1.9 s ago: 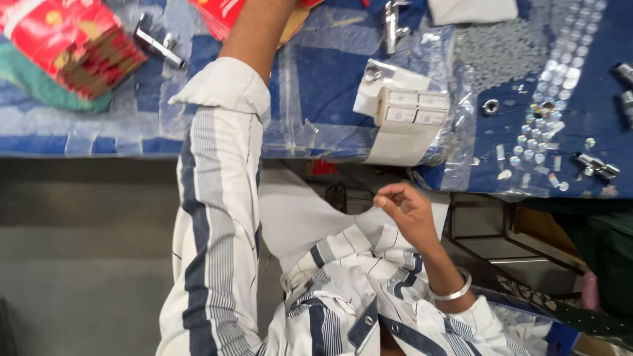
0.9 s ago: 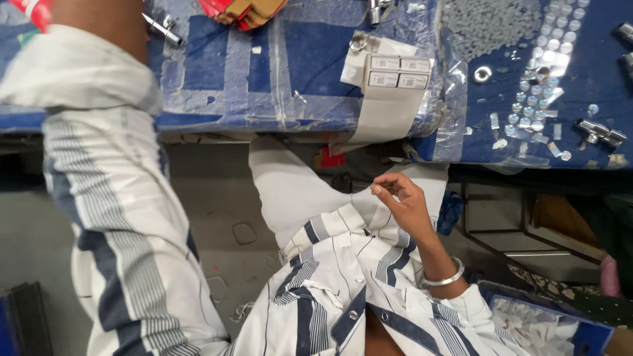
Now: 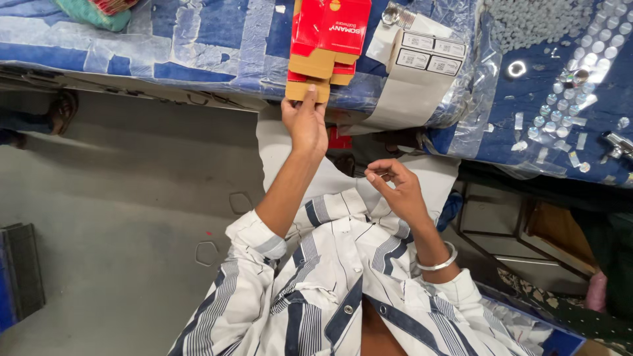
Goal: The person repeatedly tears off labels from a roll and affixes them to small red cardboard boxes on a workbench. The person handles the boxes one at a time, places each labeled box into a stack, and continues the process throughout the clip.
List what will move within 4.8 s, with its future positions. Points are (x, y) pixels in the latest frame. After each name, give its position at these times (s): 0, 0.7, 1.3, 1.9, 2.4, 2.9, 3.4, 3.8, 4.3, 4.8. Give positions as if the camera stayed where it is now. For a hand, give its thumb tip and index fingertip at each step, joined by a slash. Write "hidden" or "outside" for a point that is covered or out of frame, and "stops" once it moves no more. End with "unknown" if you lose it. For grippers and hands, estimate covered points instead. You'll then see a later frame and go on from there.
roll of white barcode labels: (428, 55) (428, 55) (445, 47) (444, 40) (436, 34) (413, 30) stops
flat red cardboard box: (330, 30) (337, 18) (337, 18) (337, 18) (337, 18) (330, 20) (329, 22) (344, 14) (348, 2) (335, 4)
flat red cardboard box: (315, 84) (319, 70) stops
small white barcode label: hidden (442, 59) (442, 59) (452, 41) (458, 84) (316, 43) (316, 30) (322, 41) (326, 48) (324, 46)
left hand: (311, 89)/(303, 84) (313, 96)/(290, 103) (432, 72)/(443, 24) (442, 53)/(440, 38) (425, 62)/(423, 14) (309, 41)/(302, 32) (304, 25)/(304, 23) (306, 28)/(305, 23) (307, 29)/(305, 23) (306, 28)/(309, 28)
right hand: (369, 177)/(371, 168) (367, 174)/(368, 165) (458, 67)/(479, 43) (456, 50)/(464, 35) (450, 93)/(461, 88) (326, 47)/(333, 40) (323, 28)/(331, 30) (328, 37)/(335, 37) (333, 47)/(340, 43) (326, 43)/(336, 39)

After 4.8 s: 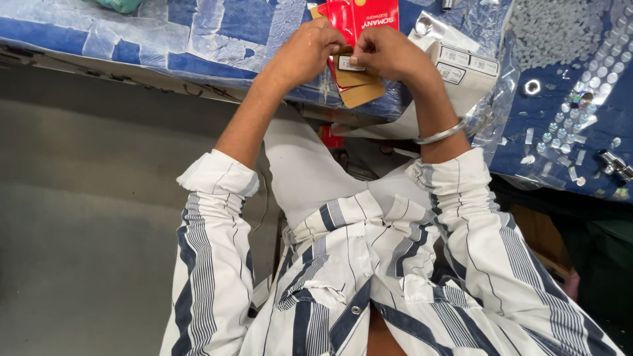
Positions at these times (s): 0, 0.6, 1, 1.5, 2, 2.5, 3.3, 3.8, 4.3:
roll of white barcode labels: (467, 67) (467, 67) (467, 67) (467, 67) (460, 65) (455, 62) (456, 59) (457, 67) (457, 67)
flat red cardboard box: (362, 22) (364, 24) (384, 26) hidden hidden hidden hidden hidden hidden
flat red cardboard box: (361, 92) (361, 92) (361, 92) (356, 50) (363, 51) (362, 47) (362, 47) (361, 41) (348, 57)
small white barcode label: (350, 63) (352, 62) (378, 52) hidden hidden hidden hidden hidden hidden
small white barcode label: hidden hidden hidden (443, 72) (443, 72) (448, 69) (452, 64) (407, 151) (347, 106)
left hand: (336, 45)/(339, 45) (331, 48)/(338, 46) (358, 54)/(364, 42) (364, 88)/(369, 54) (366, 100)/(368, 67) (437, 83)/(442, 61) (441, 75)/(438, 56) (385, 90)/(397, 41) (329, 88)/(327, 85)
right hand: (351, 61)/(361, 58) (353, 60)/(370, 40) (422, 45)/(444, 16) (590, 91)/(564, 80) (448, 89)/(461, 71) (450, 85)/(461, 70) (452, 72)/(461, 60) (413, 154)/(416, 146) (360, 108)/(365, 102)

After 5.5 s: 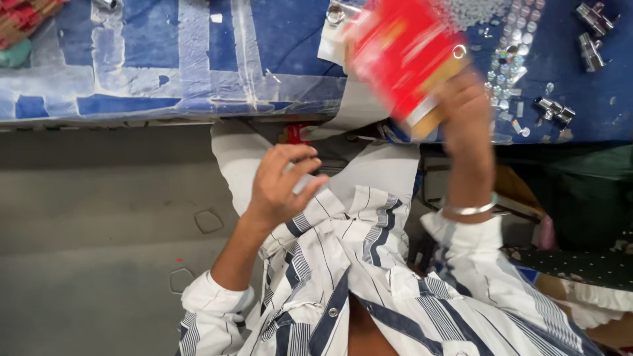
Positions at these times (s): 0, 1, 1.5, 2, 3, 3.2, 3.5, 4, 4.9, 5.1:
roll of white barcode labels: (401, 43) (401, 43) (401, 43) (401, 43) (401, 43) (401, 43) (401, 43) (401, 43) (405, 67) (392, 80)
flat red cardboard box: (405, 61) outside hidden hidden hidden hidden hidden hidden hidden hidden
flat red cardboard box: hidden hidden hidden hidden (269, 44) (285, 32) (289, 34) (291, 33) (313, 29) (313, 29)
right hand: (433, 86)/(436, 71) (442, 84)/(444, 78) (430, 110)/(431, 102) (427, 130)/(427, 122) (387, 151)/(385, 142) (382, 152)/(381, 143) (380, 152)/(380, 142) (374, 154)/(374, 144) (408, 88)/(432, 49) (411, 88)/(434, 60)

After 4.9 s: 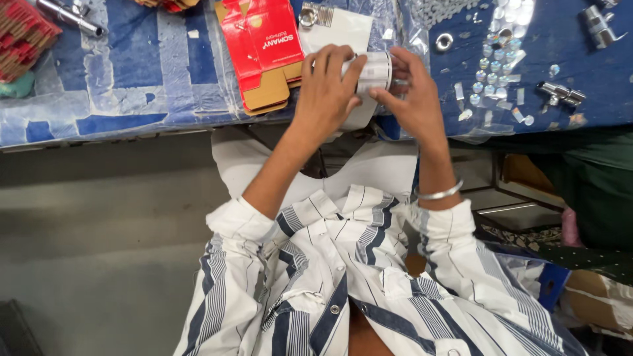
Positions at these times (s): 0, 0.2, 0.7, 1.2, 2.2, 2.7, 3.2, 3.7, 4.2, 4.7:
roll of white barcode labels: (364, 72) (352, 86) (355, 34) (362, 37) (369, 29) (372, 25) (371, 30) (346, 40) stops
small white barcode label: hidden hidden hidden hidden hidden (380, 37) (382, 74) (327, 141) (272, 110) (265, 94)
left hand: (356, 104)/(357, 55) (357, 114)/(327, 57) (346, 62)/(340, 21) (359, 91)/(364, 50) (365, 53)/(360, 45) (366, 48)/(364, 43) (372, 59)/(363, 37) (275, 102)/(263, 72) (250, 100)/(248, 84) (244, 81)/(237, 59)
right hand: (371, 92)/(391, 49) (375, 91)/(398, 59) (375, 53)/(390, 21) (373, 84)/(404, 45) (375, 55)/(382, 42) (380, 47)/(384, 38) (383, 83)/(388, 81) (335, 144)/(339, 137) (280, 108)/(285, 101) (269, 90)/(272, 75)

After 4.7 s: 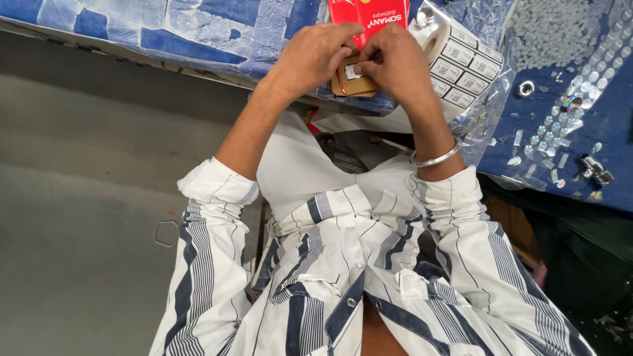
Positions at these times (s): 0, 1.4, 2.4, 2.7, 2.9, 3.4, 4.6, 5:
roll of white barcode labels: (465, 57) (465, 57) (477, 58) (479, 56) (471, 57) (471, 59) (487, 59) (487, 59)
small white barcode label: (353, 71) (632, 32) stops
small white barcode label: hidden (437, 104) (478, 86) (475, 81) (425, 101) (357, 167) (397, 131) (394, 149)
left hand: (349, 51)/(358, 28) (400, 118)/(419, 72) (439, 82)/(440, 69) (419, 113)/(452, 62) (400, 105)/(451, 53) (387, 110)/(445, 63) unknown
right hand: (358, 69)/(368, 57) (422, 118)/(460, 103) (449, 88)/(457, 87) (451, 89)/(455, 89) (419, 118)/(426, 116) (364, 175)/(367, 170) (410, 133)/(416, 126) (402, 153)/(407, 149)

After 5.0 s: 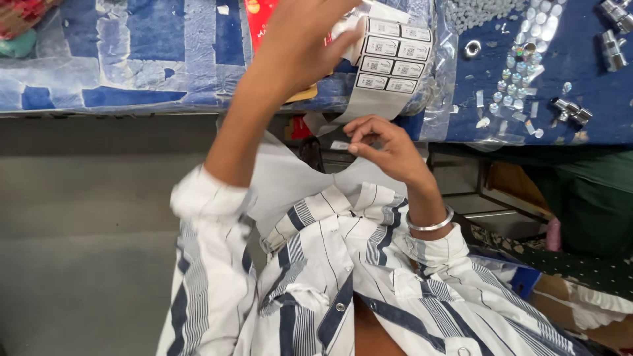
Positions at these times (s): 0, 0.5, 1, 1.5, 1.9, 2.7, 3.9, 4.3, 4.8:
flat red cardboard box: (265, 25) (290, 43) (289, 30) (285, 23) (289, 9) (303, 5) (311, 5) (301, 2) (326, 60)
small white barcode label: (342, 145) (326, 86) (347, 75) (353, 97) (347, 108) (335, 102) (315, 32) (314, 35) (376, 102)
left hand: (332, 51)/(327, 23) (293, 94)/(287, 64) (267, 51)/(265, 42) (304, 102)/(306, 116) (310, 56)/(312, 22) (311, 45)/(313, 27) (323, 5)/(313, 1) (318, 15)/(307, 7) (314, 97)/(305, 85)
right hand: (352, 147)/(356, 142) (337, 89)/(344, 82) (356, 81)/(363, 73) (363, 100)/(370, 93) (358, 111)/(365, 106) (349, 104)/(354, 97) (317, 35)/(329, 11) (328, 30)/outside (392, 92)/(384, 88)

